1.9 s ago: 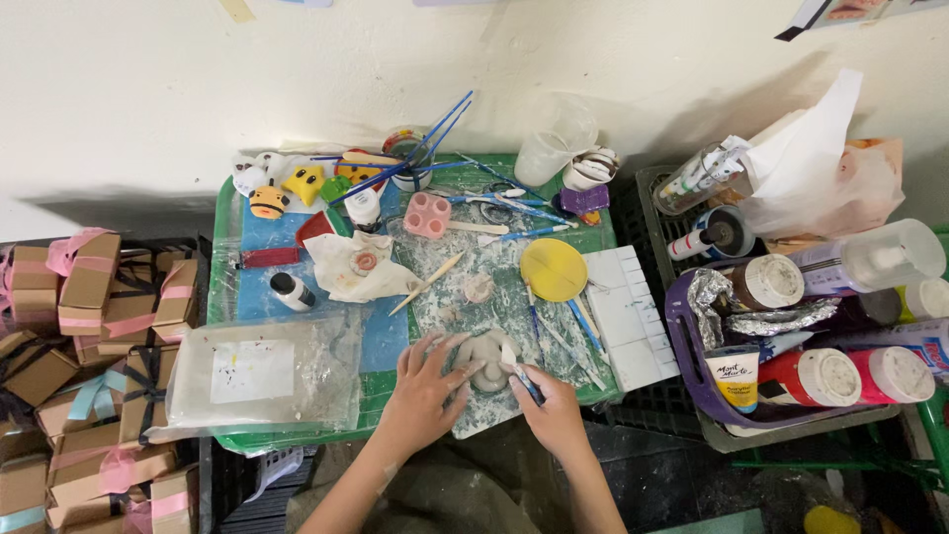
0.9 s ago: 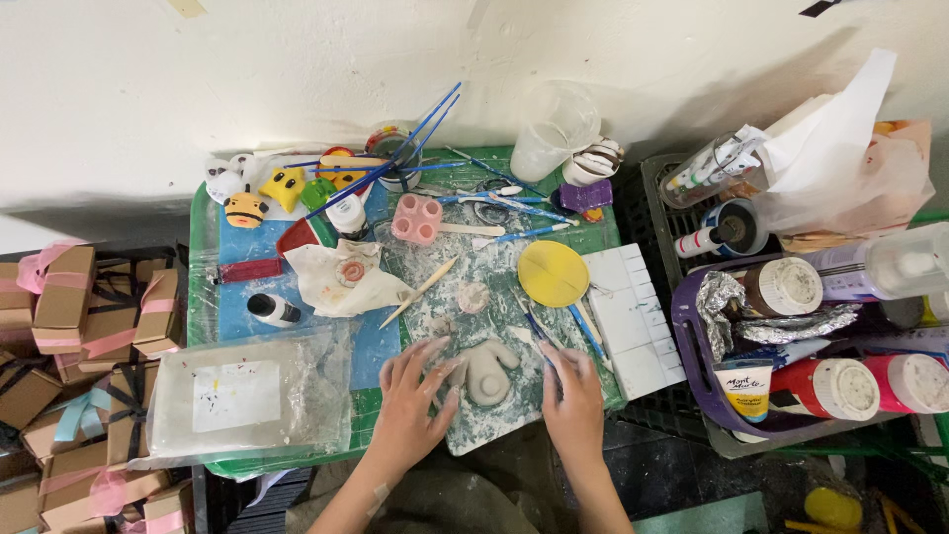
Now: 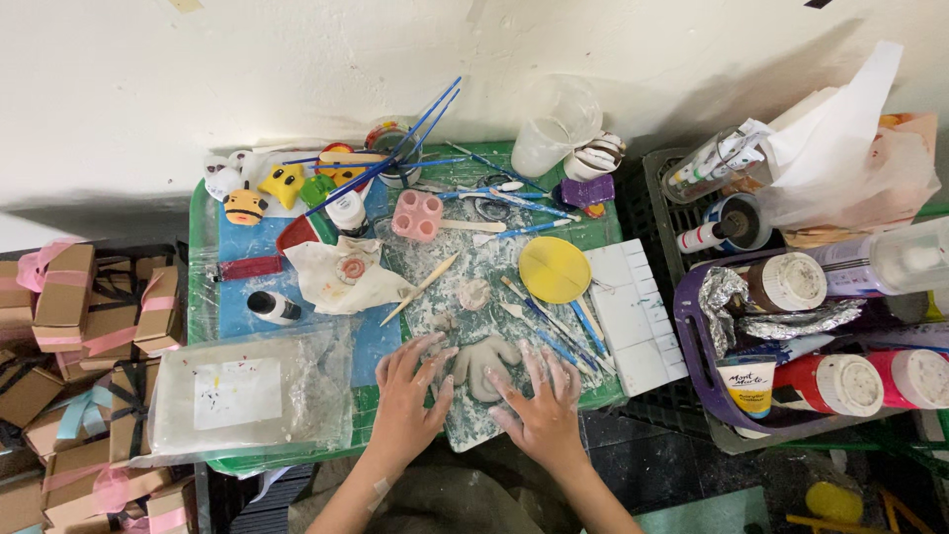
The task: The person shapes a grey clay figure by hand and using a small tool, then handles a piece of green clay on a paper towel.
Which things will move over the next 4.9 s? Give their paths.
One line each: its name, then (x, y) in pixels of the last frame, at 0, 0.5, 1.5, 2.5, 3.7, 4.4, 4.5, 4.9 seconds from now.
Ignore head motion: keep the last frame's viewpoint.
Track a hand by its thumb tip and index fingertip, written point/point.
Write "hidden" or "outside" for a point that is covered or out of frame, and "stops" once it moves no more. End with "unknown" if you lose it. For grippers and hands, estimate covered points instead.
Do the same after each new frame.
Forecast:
left hand: (449, 385)/(451, 351) (450, 384)/(451, 350) (472, 406)/(464, 361) (488, 422)/(469, 363) (434, 390)/(417, 340) (438, 392)/(426, 347) (455, 403)/(446, 361) (484, 429)/(470, 395)
right hand: (490, 408)/(489, 376) (491, 408)/(487, 380) (499, 407)/(498, 370) (503, 411)/(509, 373) (495, 393)/(505, 358) (502, 389)/(502, 364) (516, 385)/(508, 368) (501, 412)/(499, 379)

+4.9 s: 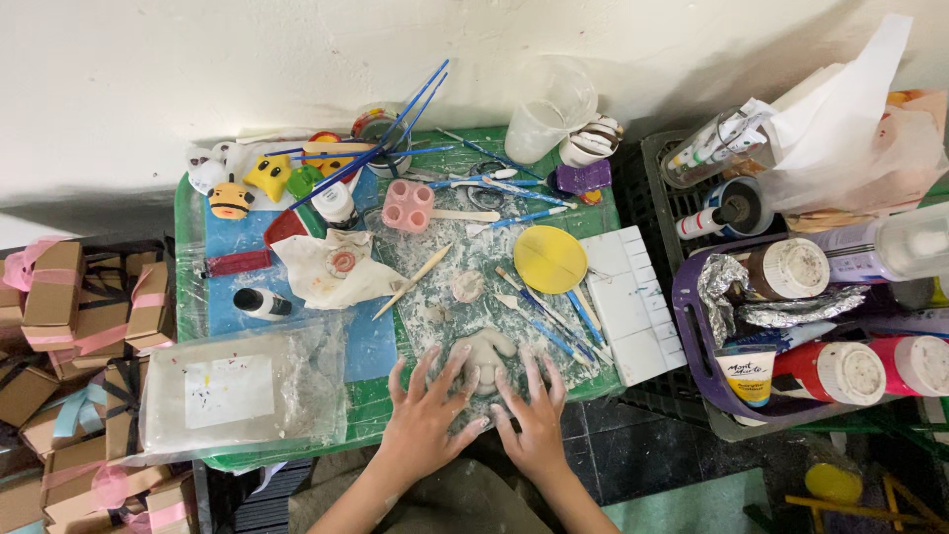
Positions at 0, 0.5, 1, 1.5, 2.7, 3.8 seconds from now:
left hand: (480, 425)/(466, 390) (475, 417)/(453, 351) (434, 387)/(410, 335) (430, 382)/(411, 332) (448, 330)/(439, 308) (463, 362)/(449, 343)
right hand: (497, 408)/(496, 374) (500, 397)/(510, 356) (486, 407)/(486, 374) (488, 408)/(488, 371) (528, 387)/(551, 346) (474, 351)/(462, 326)

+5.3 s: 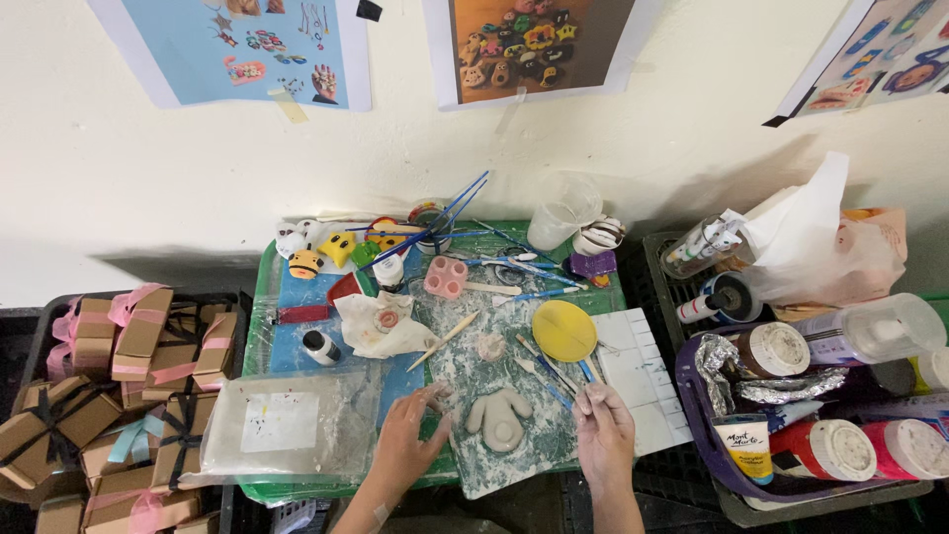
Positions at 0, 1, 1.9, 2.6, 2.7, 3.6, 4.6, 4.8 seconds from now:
left hand: (446, 421)/(440, 386) (411, 404)/(422, 381) (412, 408)/(426, 383) (519, 491)/(524, 431) (514, 486)/(519, 428) (508, 483)/(499, 416) (494, 441)/(509, 373) (513, 416)/(491, 344)
right hand: (593, 397)/(590, 394) (616, 386)/(591, 395) (642, 403)/(640, 392) (613, 409)/(599, 413) (611, 410)/(596, 412) (583, 418)/(568, 426) (527, 423)/(548, 363) (485, 485)/(516, 390)

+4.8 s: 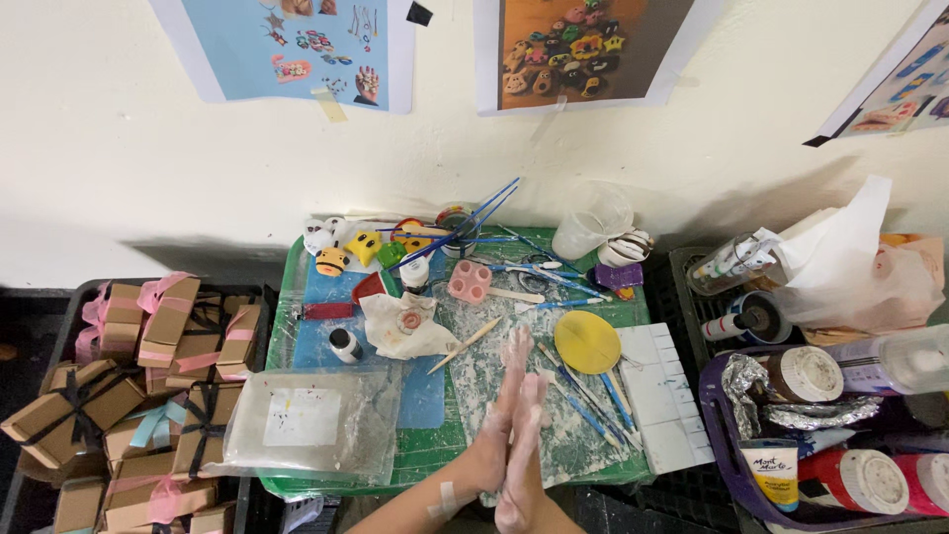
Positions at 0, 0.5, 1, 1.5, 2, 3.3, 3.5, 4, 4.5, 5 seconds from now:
dark blue paintbrush: (580, 387) (580, 387) (580, 387) (580, 387) (580, 387) (580, 387) (580, 387) (580, 387) (580, 387) (600, 372)
wooden modelling tool: (464, 346) (464, 346) (464, 346) (464, 346) (464, 346) (464, 346) (464, 346) (464, 346) (483, 335) (494, 329)
left hand: (535, 423)/(514, 348) (462, 381)/(518, 324) (506, 406)/(530, 350) (474, 411)/(524, 376) (451, 400)/(509, 349) (523, 330)/(512, 276) (522, 329)/(511, 275) (518, 329)/(510, 277) (515, 341)/(501, 283) (498, 376)/(474, 325)
right hand: (507, 492)/(540, 397) (491, 499)/(520, 416) (521, 489)/(551, 389) (503, 469)/(527, 375) (518, 412)/(527, 357) (572, 387)/(578, 379) (578, 380)/(584, 372) (585, 384)/(592, 374) (592, 393)/(601, 391) (578, 382)/(590, 382)

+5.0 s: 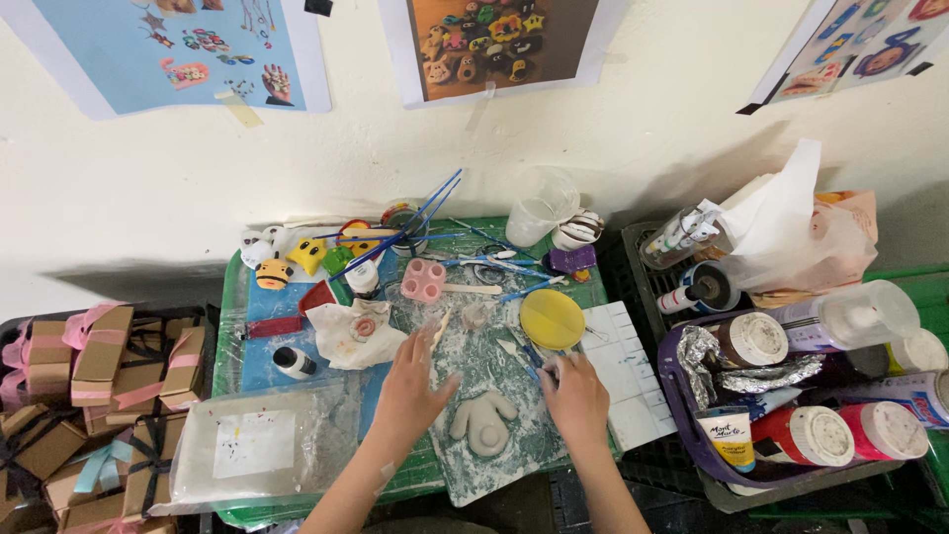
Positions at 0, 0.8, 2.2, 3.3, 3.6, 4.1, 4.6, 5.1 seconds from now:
dark blue paintbrush: (546, 365) (585, 276) (562, 194) stops
wooden modelling tool: (440, 332) (426, 351) stops
left hand: (458, 376)/(428, 327) (424, 409)/(402, 368) (347, 441)/(309, 424) (332, 463)/(301, 448) (323, 467)/(306, 466) (328, 457)/(310, 439) (307, 456)/(297, 452) (321, 479)/(300, 432)
right hand: (539, 371)/(551, 370) (609, 298)/(620, 295) (360, 421)/(361, 402) (340, 441)/(337, 428) (342, 451)/(340, 434) (342, 437)/(338, 421) (343, 438)/(342, 420) (343, 421)/(344, 411)

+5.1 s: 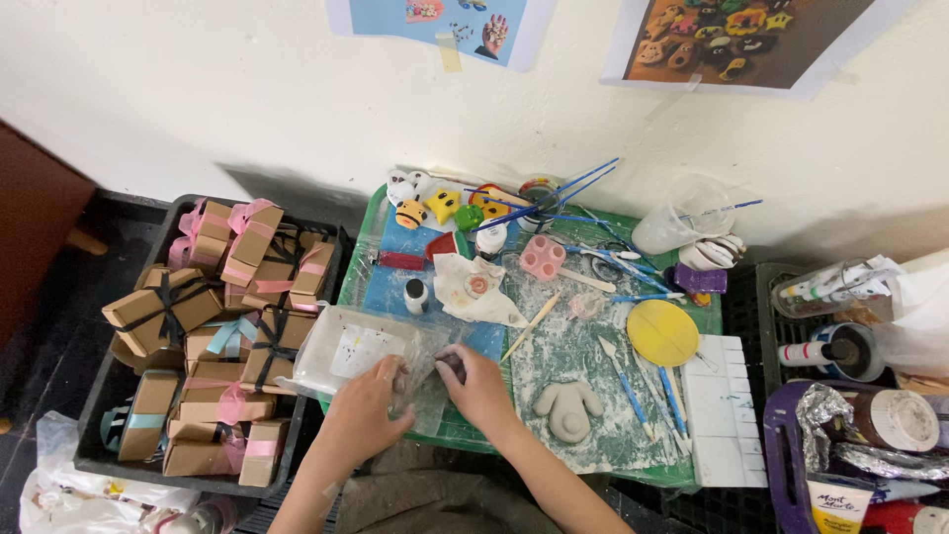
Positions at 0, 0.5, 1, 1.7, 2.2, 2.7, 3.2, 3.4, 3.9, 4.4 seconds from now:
green clay figure: (469, 217) (469, 217) (469, 217) (469, 217) (469, 217) (469, 217) (468, 213) (468, 215) (411, 211) (456, 353)
left hand: (411, 411)/(402, 362) (414, 396)/(404, 365) (402, 356)/(397, 342) (399, 342)/(396, 317) (410, 340)/(397, 310) (425, 243)/(424, 236) (465, 233)/(460, 206) (463, 234)/(459, 205) (407, 237)/(378, 172) (439, 367)/(446, 309)
right hand: (439, 365)/(441, 357) (434, 384)/(434, 362) (448, 372)/(442, 358) (440, 367)/(428, 349) (452, 365)/(438, 353) (503, 391)/(498, 377) (697, 421)/(684, 404) (673, 417)/(668, 395) (697, 408)/(732, 383) (700, 376)/(715, 355)

